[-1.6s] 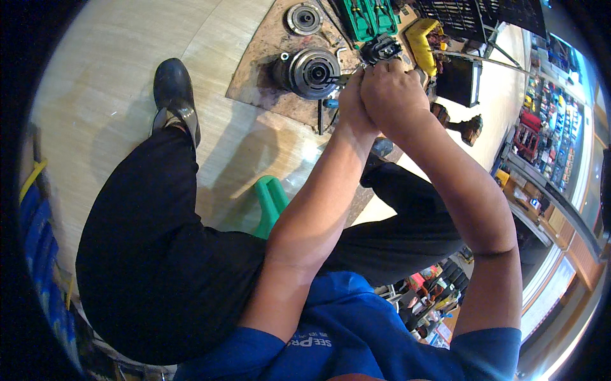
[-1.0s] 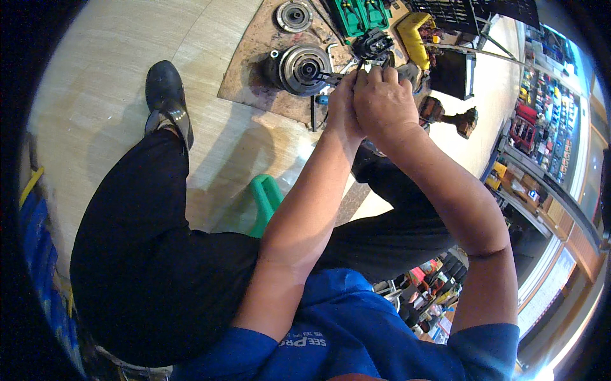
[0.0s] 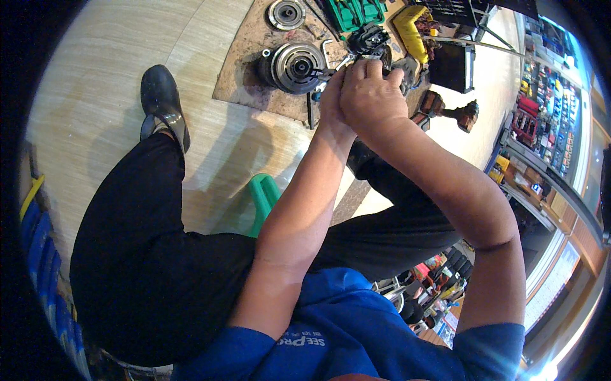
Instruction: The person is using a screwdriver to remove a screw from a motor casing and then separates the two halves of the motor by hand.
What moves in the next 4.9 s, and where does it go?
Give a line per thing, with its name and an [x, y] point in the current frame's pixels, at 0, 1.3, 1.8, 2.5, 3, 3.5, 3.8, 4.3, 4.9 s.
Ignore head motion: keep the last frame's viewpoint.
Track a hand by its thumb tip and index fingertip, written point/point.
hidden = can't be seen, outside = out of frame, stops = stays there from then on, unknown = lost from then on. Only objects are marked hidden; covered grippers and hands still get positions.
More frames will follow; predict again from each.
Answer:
left hand: [346, 69]/[372, 64] [342, 67]/[363, 64] stops

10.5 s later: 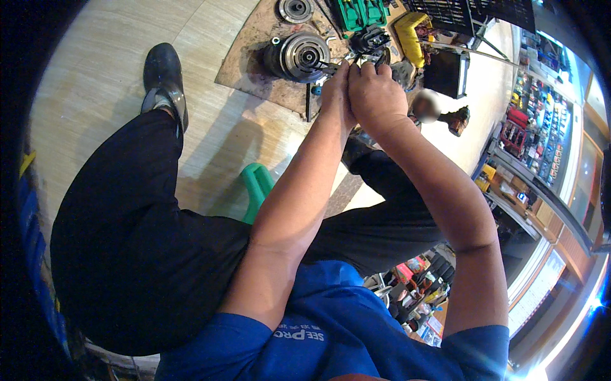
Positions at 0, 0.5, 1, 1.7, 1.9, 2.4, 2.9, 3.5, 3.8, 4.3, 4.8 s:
left hand: [344, 61]/[362, 64] [345, 59]/[364, 65] [341, 60]/[360, 60] [342, 62]/[366, 62] [338, 61]/[365, 60] [337, 58]/[363, 59] [334, 58]/[366, 57] [344, 59]/[367, 57] [345, 57]/[369, 58] [337, 59]/[370, 56] [325, 72]/[274, 66]
right hand: [360, 88]/[360, 76] [361, 88]/[362, 76] [356, 82]/[362, 74] [353, 87]/[359, 76] [353, 85]/[360, 75] [352, 82]/[364, 73] [351, 80]/[360, 79] [349, 83]/[354, 81] [349, 79]/[355, 80] [355, 80]/[361, 82] [355, 78]/[355, 76]

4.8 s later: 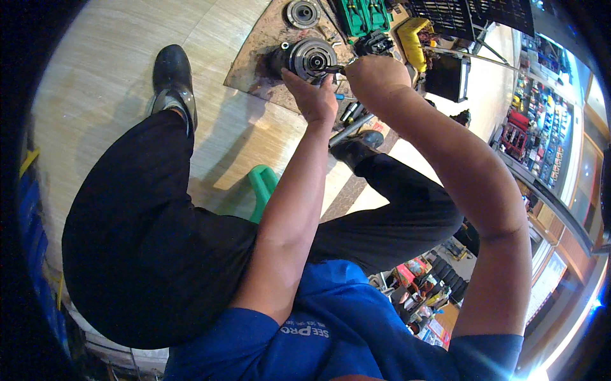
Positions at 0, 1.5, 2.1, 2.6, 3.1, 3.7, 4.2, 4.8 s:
black snap-ring pliers: [341, 70] [347, 75] [346, 80] [346, 82] [347, 79] [349, 79] [343, 76] [341, 74]
right hand: [361, 83]/[361, 81] [367, 87]/[370, 89] [365, 92]/[371, 88] [366, 99]/[374, 91] [366, 98]/[376, 89] [365, 99]/[376, 88] [352, 99]/[362, 87] [360, 101]/[361, 88]

